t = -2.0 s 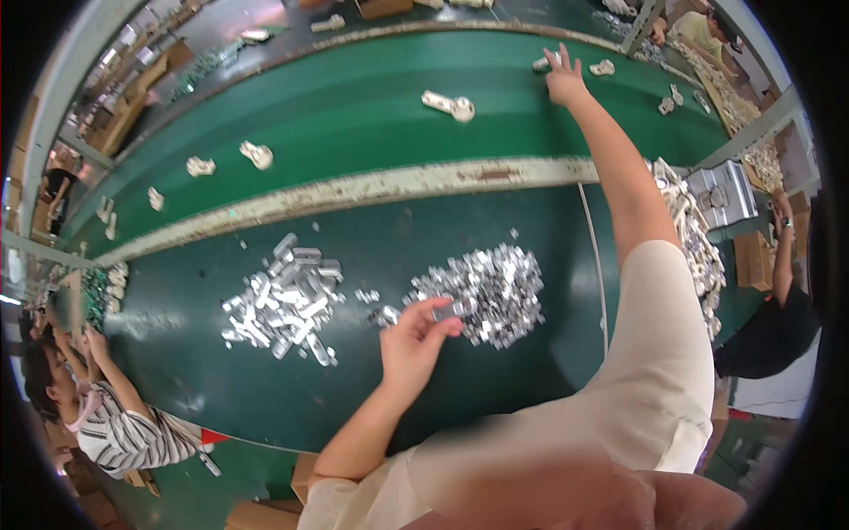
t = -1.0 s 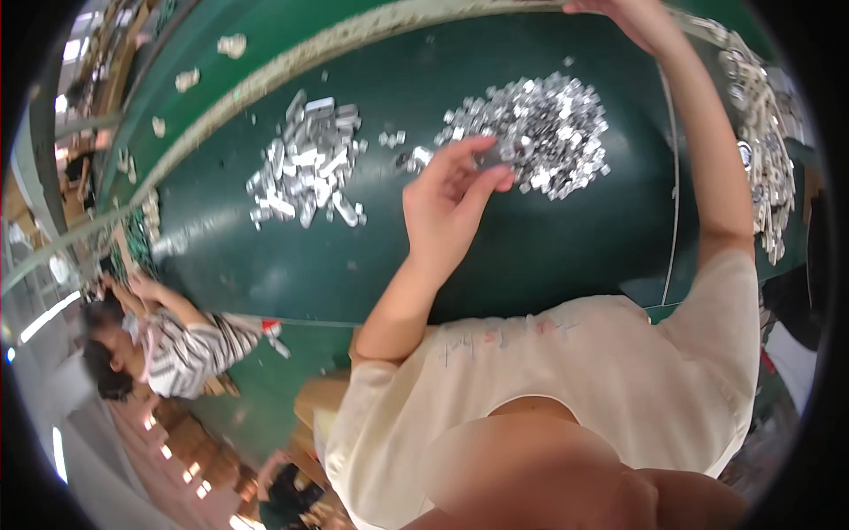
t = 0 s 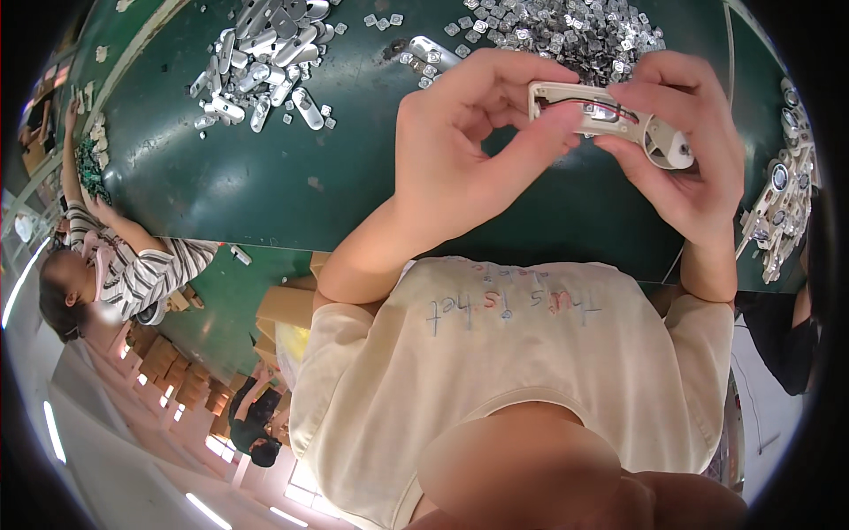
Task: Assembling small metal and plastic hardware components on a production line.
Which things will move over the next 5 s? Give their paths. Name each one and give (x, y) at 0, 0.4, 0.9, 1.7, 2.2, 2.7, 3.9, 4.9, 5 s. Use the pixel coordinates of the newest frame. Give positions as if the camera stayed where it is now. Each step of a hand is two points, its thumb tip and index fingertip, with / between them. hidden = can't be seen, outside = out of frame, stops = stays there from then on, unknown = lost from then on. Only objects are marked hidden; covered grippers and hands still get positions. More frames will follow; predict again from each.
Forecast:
cream plastic housing with wires: (610, 121) (592, 101) outside hidden hidden hidden hidden hidden hidden
silver oval slotted plate: (434, 54) (434, 54) (428, 54) (419, 54) (452, 55) (400, 140) (607, 127) (577, 123) (571, 120)
left hand: (561, 129)/(564, 76) (533, 92)/(522, 61) (511, 58)/outside (413, 103)/(390, 56) (402, 107)/(388, 81) (410, 126)/(399, 98) (570, 120)/(580, 94) (535, 128)/(544, 86) (530, 126)/(539, 84)
right hand: (614, 137)/(626, 86) (587, 117)/(605, 85) outside (459, 52)/(466, 37) (496, 54)/(500, 40) (487, 112)/(499, 98) (645, 132)/(649, 109) unknown

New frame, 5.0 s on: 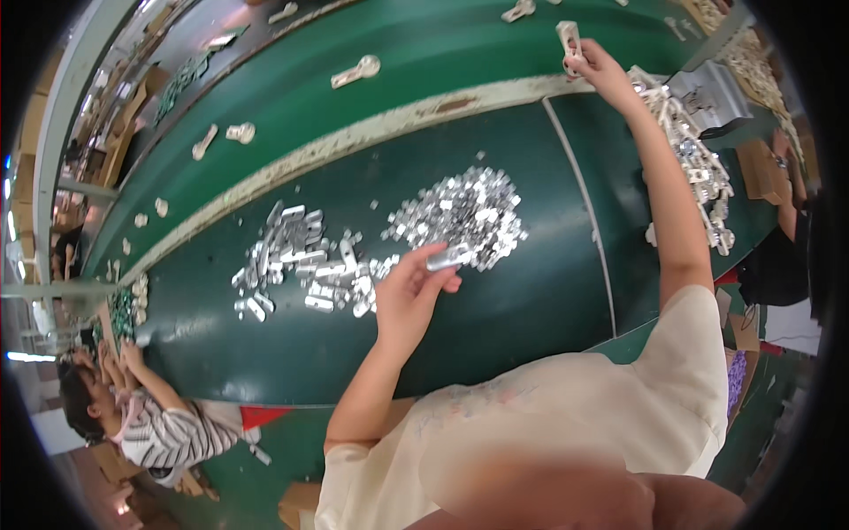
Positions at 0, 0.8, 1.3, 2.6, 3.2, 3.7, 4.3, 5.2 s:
silver oval slotted plate: (450, 257) (469, 270) (480, 276) hidden hidden hidden hidden hidden
cream plastic housing with wires: (570, 48) (495, 270) (491, 275) hidden hidden hidden hidden hidden
silver oval slotted plate: hidden hidden hidden hidden (376, 241) (433, 240) (423, 246) (442, 256)
small square silver button: hidden hidden hidden (412, 306) (417, 296) (434, 242) (425, 245) (442, 256)
left hand: (443, 274)/(438, 247) (466, 287)/(466, 258) (475, 290)/(473, 263) (397, 302)/(403, 297) (363, 240)/(364, 230) (423, 251)/(420, 238) (427, 257)/(424, 239) (438, 270)/(432, 246)
right hand: (572, 63)/(568, 58) (505, 284)/(491, 250) unknown

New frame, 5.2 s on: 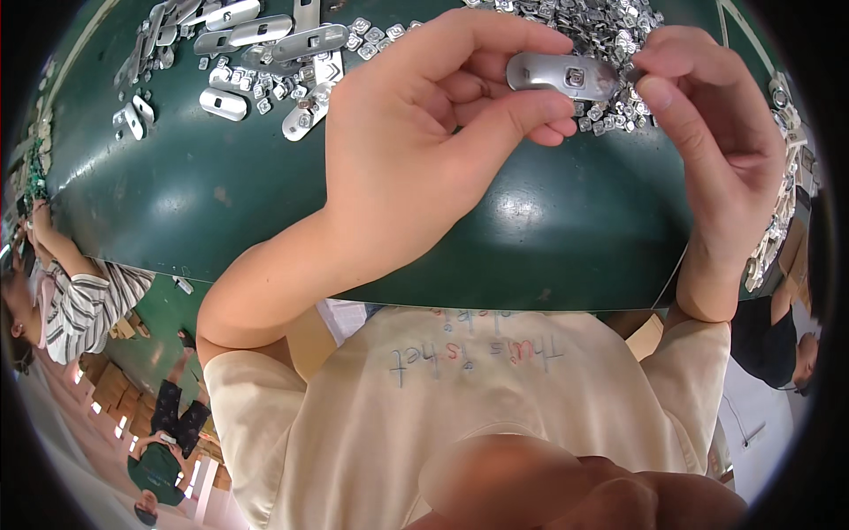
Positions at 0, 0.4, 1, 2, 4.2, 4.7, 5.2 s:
silver oval slotted plate: (562, 76) (583, 87) (517, 51) (546, 64) hidden hidden hidden
small square silver button: (574, 77) (598, 87) hidden hidden hidden hidden hidden
silver oval slotted plate: hidden hidden hidden hidden (346, 42) outside outside
left hand: (537, 99)/(545, 44) (571, 118)/(577, 61) (508, 79)/(505, 24) (527, 90)/(538, 34) (327, 43)/(316, 26) outside (499, 18)/outside
right hand: (658, 96)/(649, 56) (613, 101)/(620, 59) (675, 25)/outside unknown

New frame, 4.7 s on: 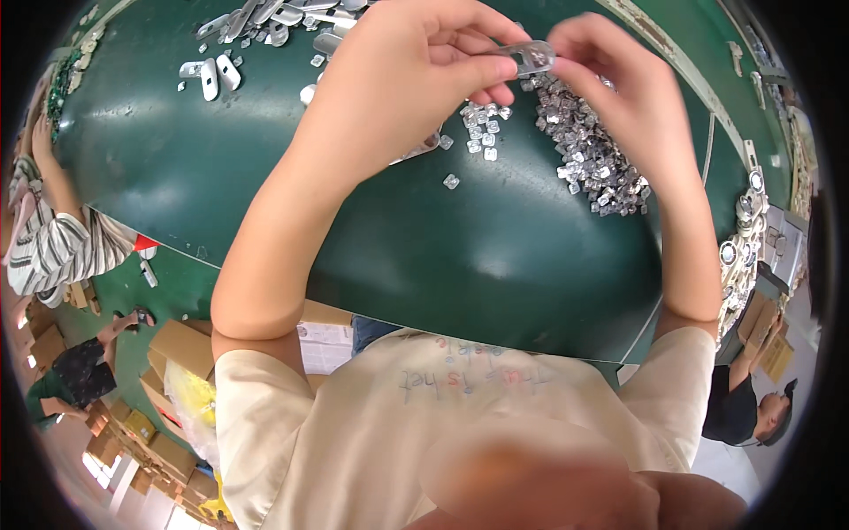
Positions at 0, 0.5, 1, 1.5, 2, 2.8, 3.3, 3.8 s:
silver oval slotted plate: (520, 58) (570, 108) (587, 127) (613, 108) (623, 130) (546, 73) (557, 87) (599, 117)
cream plastic housing with wires: hidden hidden hidden hidden hidden (715, 4) outside (671, 103)
left hand: (512, 63)/(519, 52) (582, 133)/(579, 103) (565, 140)/(581, 99) (206, 64)/(215, 52) (306, 196)/(273, 157) (542, 96)/(538, 58) (545, 106)/(543, 64) (589, 136)/(593, 95)
right hand: (558, 70)/(554, 53) (613, 126)/(618, 97) (612, 138)/(597, 104) (639, 127)/(630, 102) (647, 136)/(629, 116) outside outside (686, 132)/(680, 84)

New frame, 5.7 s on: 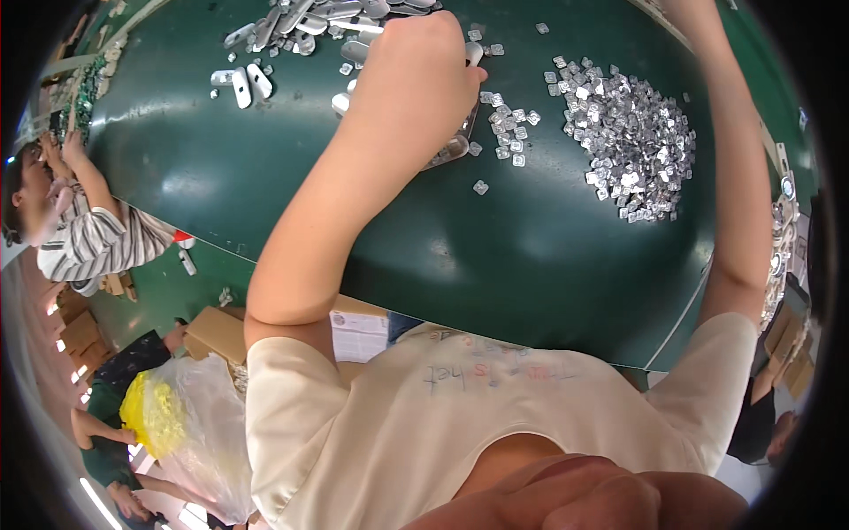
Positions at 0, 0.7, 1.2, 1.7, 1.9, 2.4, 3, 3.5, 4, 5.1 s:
silver oval slotted plate: (472, 54) (534, 55) (568, 75) (596, 95) (588, 89) (575, 86) (582, 102) (606, 126) (624, 146) hidden
cream plastic housing with wires: hidden hidden hidden hidden hidden hidden outside (669, 147) (643, 159) hidden
left hand: (473, 69)/(450, 54) (578, 70)/(572, 55) (596, 122)/(598, 91) (582, 120)/(579, 70) (583, 115)/(578, 64) (567, 109)/(563, 65) (575, 125)/(571, 82) (602, 151)/(602, 99) (610, 170)/(616, 117) (564, 68)/(530, 17)
right hand: outside (654, 106)/(640, 82) (637, 121)/(641, 106) (678, 72)/(626, 37) unknown

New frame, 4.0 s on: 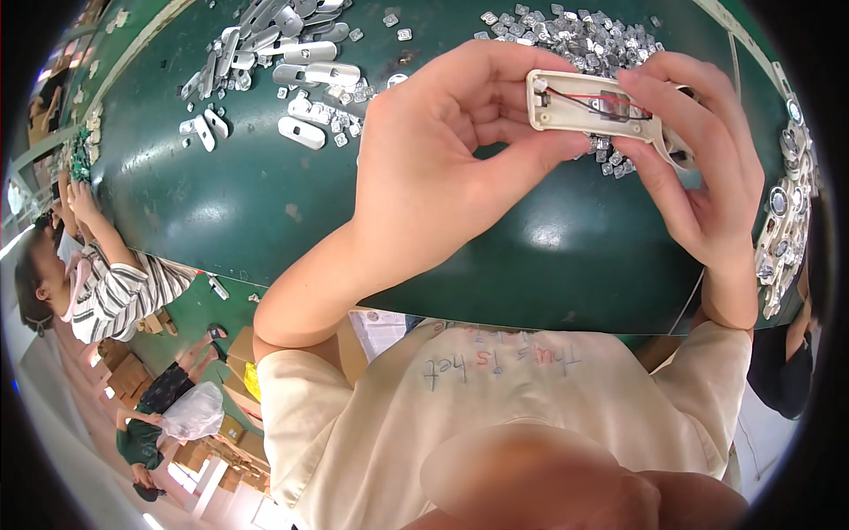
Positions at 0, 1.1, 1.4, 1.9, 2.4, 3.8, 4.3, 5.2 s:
silver oval slotted plate: hidden hidden (400, 101) (409, 60) (414, 38) (578, 82) (518, 87) (545, 77)
left hand: (570, 135)/(566, 69) (489, 28)/outside (360, 77)/(343, 69) (412, 62)/(400, 60) (413, 28)/(424, 14) (570, 122)/(560, 51) (521, 115)/(508, 67) (533, 107)/(529, 54)
right hand: (629, 139)/(635, 76) (584, 79)/(589, 55) unknown

